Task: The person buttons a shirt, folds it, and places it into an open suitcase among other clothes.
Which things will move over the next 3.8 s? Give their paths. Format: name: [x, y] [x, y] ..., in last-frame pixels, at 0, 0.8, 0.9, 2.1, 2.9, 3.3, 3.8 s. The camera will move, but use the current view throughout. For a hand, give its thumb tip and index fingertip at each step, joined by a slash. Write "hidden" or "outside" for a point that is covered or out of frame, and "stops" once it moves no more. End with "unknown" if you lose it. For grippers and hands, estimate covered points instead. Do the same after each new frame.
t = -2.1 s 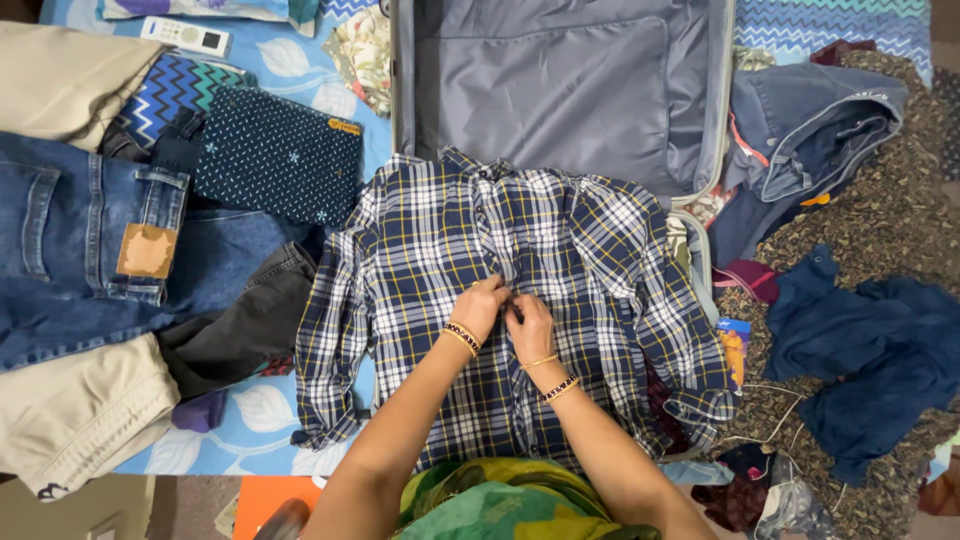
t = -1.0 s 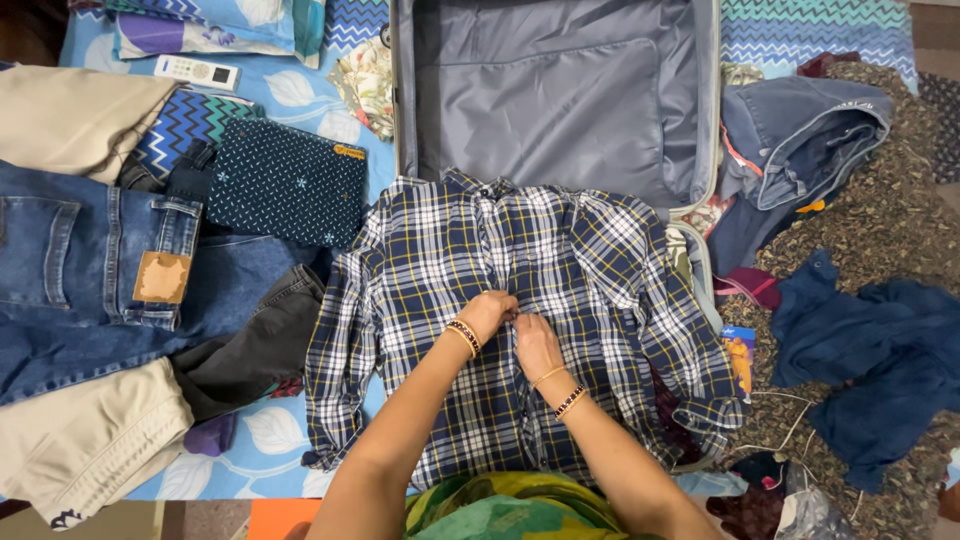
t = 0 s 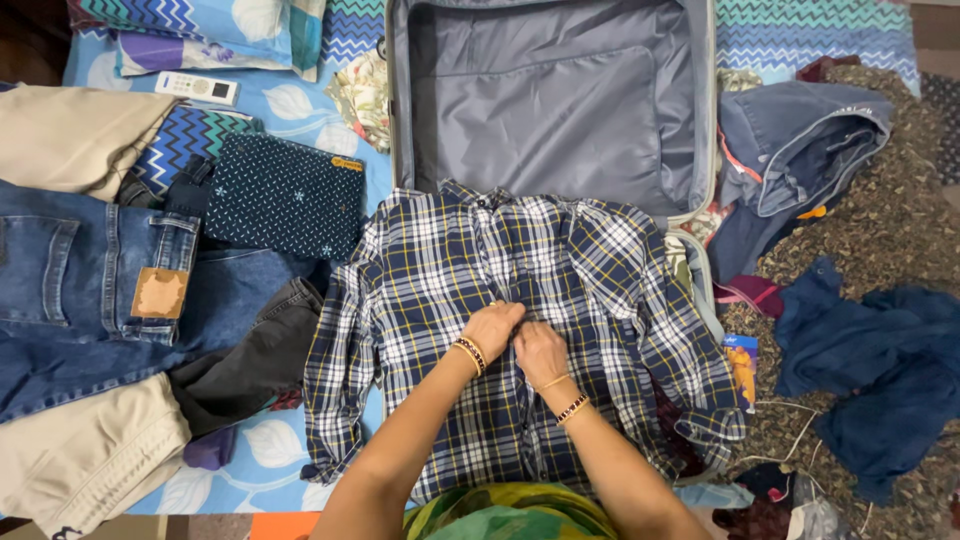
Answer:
navy, white and yellow plaid shirt: [513, 342] [511, 348] [508, 347] [616, 37] [604, 183] [684, 65] [560, 267]
left hand: [512, 321]/[515, 318] [423, 206]/[403, 179] [413, 201]/[392, 178] outside [344, 140]/[346, 134] [241, 177]/[280, 141] [389, 400]/[408, 382]
right hand: [519, 333]/[524, 334] [574, 217]/[597, 204] [580, 213]/[609, 203] [931, 73]/[959, 28] [916, 210]/[909, 215] outside [729, 430]/[721, 426]

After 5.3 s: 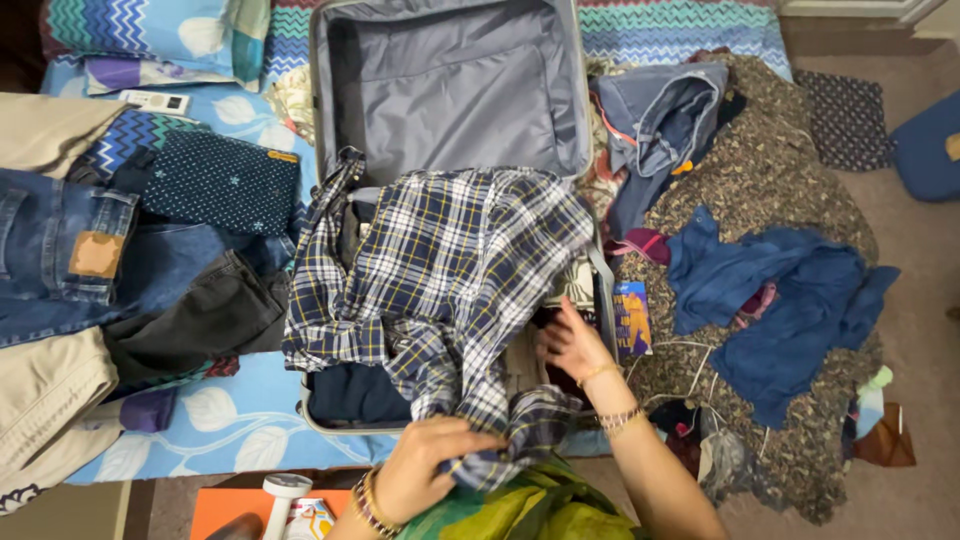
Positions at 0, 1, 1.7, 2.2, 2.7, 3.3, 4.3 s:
navy, white and yellow plaid shirt: [458, 285] [359, 28] [490, 316] [485, 314] [479, 333] [486, 324] [479, 291]
left hand: [452, 468]/[496, 443] outside [351, 504]/[361, 467] [303, 420]/[300, 400] [334, 264]/[316, 269] [323, 247]/[315, 246] [392, 292]/[374, 264]
right hand: [561, 301]/[554, 308] outside [625, 393]/[630, 390] [633, 293]/[638, 287] [574, 199]/[586, 199] [629, 197]/[639, 209] [431, 329]/[436, 303]

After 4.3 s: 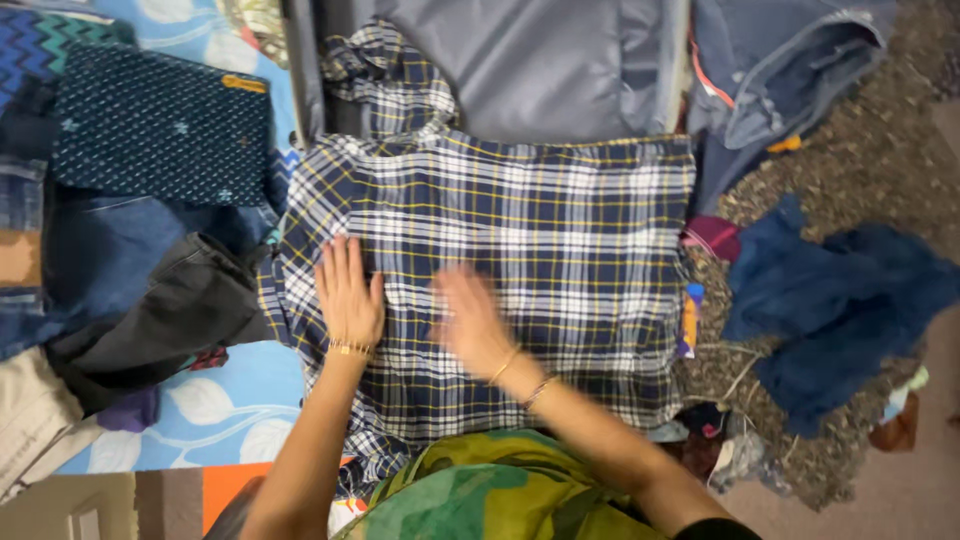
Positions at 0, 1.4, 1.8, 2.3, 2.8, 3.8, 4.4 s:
navy, white and yellow plaid shirt: [495, 278] [488, 269] [501, 272] [511, 268] [509, 272] [472, 233] [475, 241]
left hand: [379, 274]/[350, 237] [371, 430]/[339, 414] [368, 439]/[369, 430] [422, 465]/[389, 438] [325, 472]/[321, 456] [315, 340]/[278, 315] [307, 348]/[289, 330]
right hand: [434, 332]/[438, 293] [653, 378]/[644, 376] [675, 380]/[690, 368] [696, 375]/[697, 374] [705, 364]/[714, 357] [667, 265]/[669, 266] [672, 259]/[694, 258]

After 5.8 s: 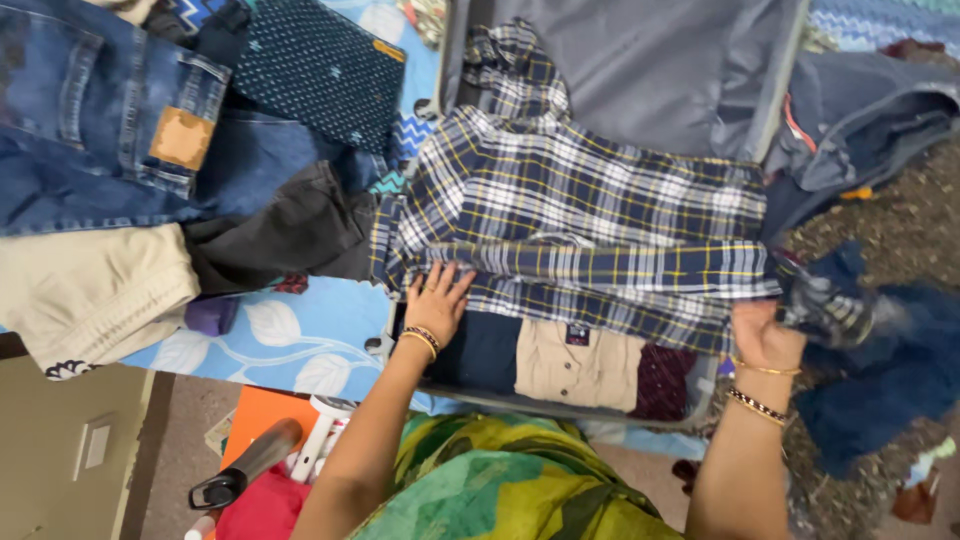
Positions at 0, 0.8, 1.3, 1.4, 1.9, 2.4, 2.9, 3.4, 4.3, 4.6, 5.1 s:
navy, white and yellow plaid shirt: [578, 233] [581, 240] [575, 236] [574, 238] [571, 234] [573, 230] [606, 238] [601, 236] [607, 240] [614, 244] [613, 245]
left hand: [465, 302]/[472, 274] [451, 282]/[455, 266] [439, 278]/[445, 272] [437, 279]/[446, 273] [476, 288]/[480, 270] [479, 296]/[501, 254] [662, 331]/[663, 312] [646, 319]/[650, 302] [647, 297]/[656, 287] [661, 331]/[685, 327] [649, 294]/[664, 289]
right hand: [792, 288]/[787, 258] [761, 300]/[732, 291] [726, 324]/[745, 299] [742, 308]/[757, 290] [722, 323]/[726, 323] [754, 326]/[739, 321] [664, 333]/[669, 340] [664, 339]/[656, 306] [652, 317]/[667, 312] [716, 300]/[731, 301] [675, 356]/[680, 327]

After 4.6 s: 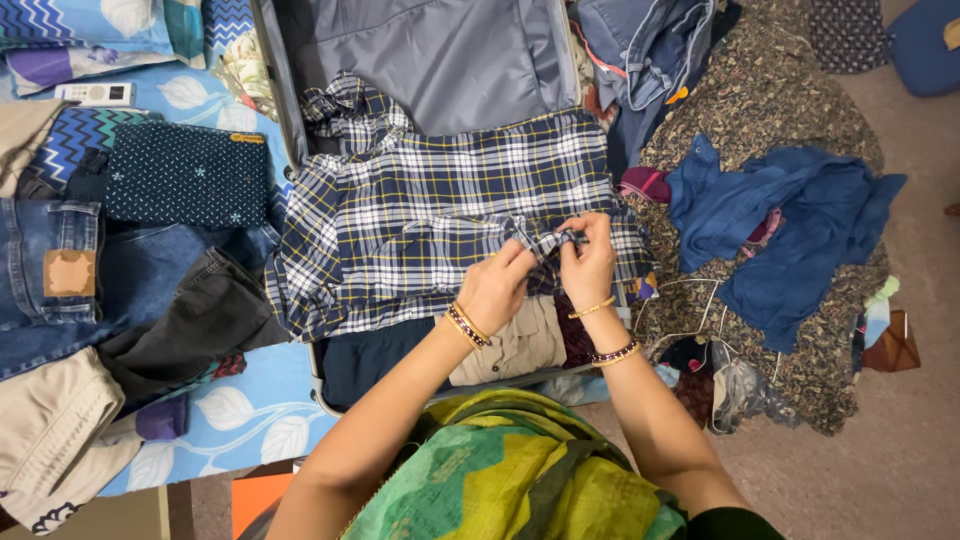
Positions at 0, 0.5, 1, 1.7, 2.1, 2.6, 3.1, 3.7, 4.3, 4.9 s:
navy, white and yellow plaid shirt: [453, 219] [449, 220] [451, 228] [456, 223] [457, 229] [462, 228] [470, 237] [475, 250] [479, 250] [470, 275]
left hand: [520, 276]/[530, 263] [493, 247]/[497, 238] [556, 315]/[562, 278] [407, 312]/[416, 273] [398, 322]/[398, 284] [398, 315]/[397, 281] [326, 237]/[324, 230] [328, 193]/[314, 203] [314, 199]/[310, 204] [307, 290]/[302, 294]
right hand: [569, 235]/[578, 229] [553, 295]/[545, 268] [620, 226]/[623, 215] [626, 217]/[641, 213] [639, 236]/[655, 240] [635, 241]/[639, 237] [630, 178]/[627, 155] [588, 158]/[585, 144] [622, 160]/[629, 149] [663, 245]/[662, 245]

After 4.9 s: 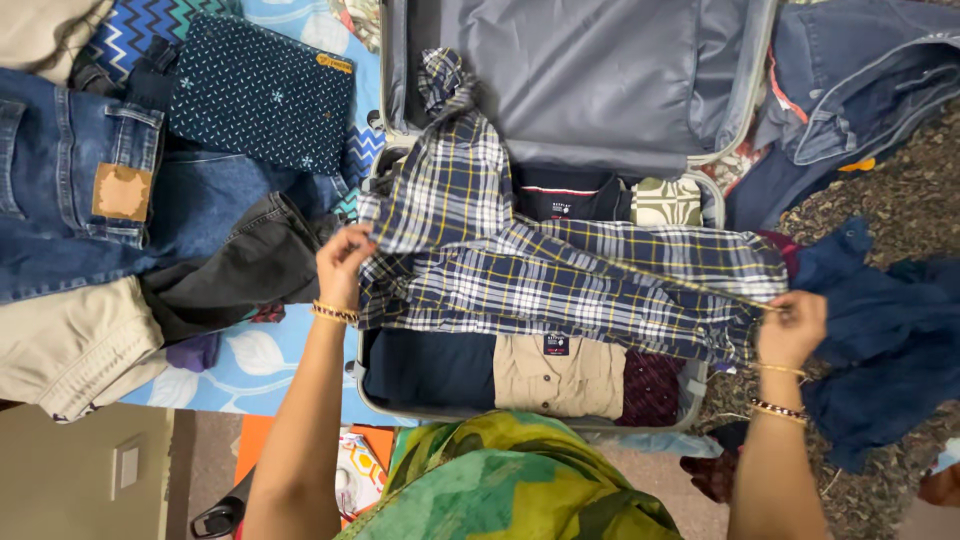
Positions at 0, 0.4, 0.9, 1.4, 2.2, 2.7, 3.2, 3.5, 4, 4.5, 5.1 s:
navy, white and yellow plaid shirt: [552, 278] [552, 278] [539, 275] [552, 265] [547, 278] [556, 286] [562, 278] [560, 293] [563, 309] [564, 337] [572, 354]
left hand: [372, 246]/[366, 248] [359, 252]/[355, 252] [386, 271]/[383, 250] [406, 278]/[403, 260] [391, 289]/[397, 284] [459, 279]/[463, 249] [460, 274]/[451, 232] [477, 283]/[475, 249] [617, 372]/[627, 354] [599, 409]/[634, 414] [624, 439]/[636, 447]
right hand: [774, 303]/[775, 306] [768, 308]/[767, 310] [689, 235]/[681, 230] [459, 104]/[484, 110] [684, 324]/[687, 278] [660, 380]/[689, 351] [739, 402]/[746, 397] [750, 403]/[766, 387] [622, 434]/[630, 411] [660, 468]/[648, 417] [705, 401]/[725, 399]

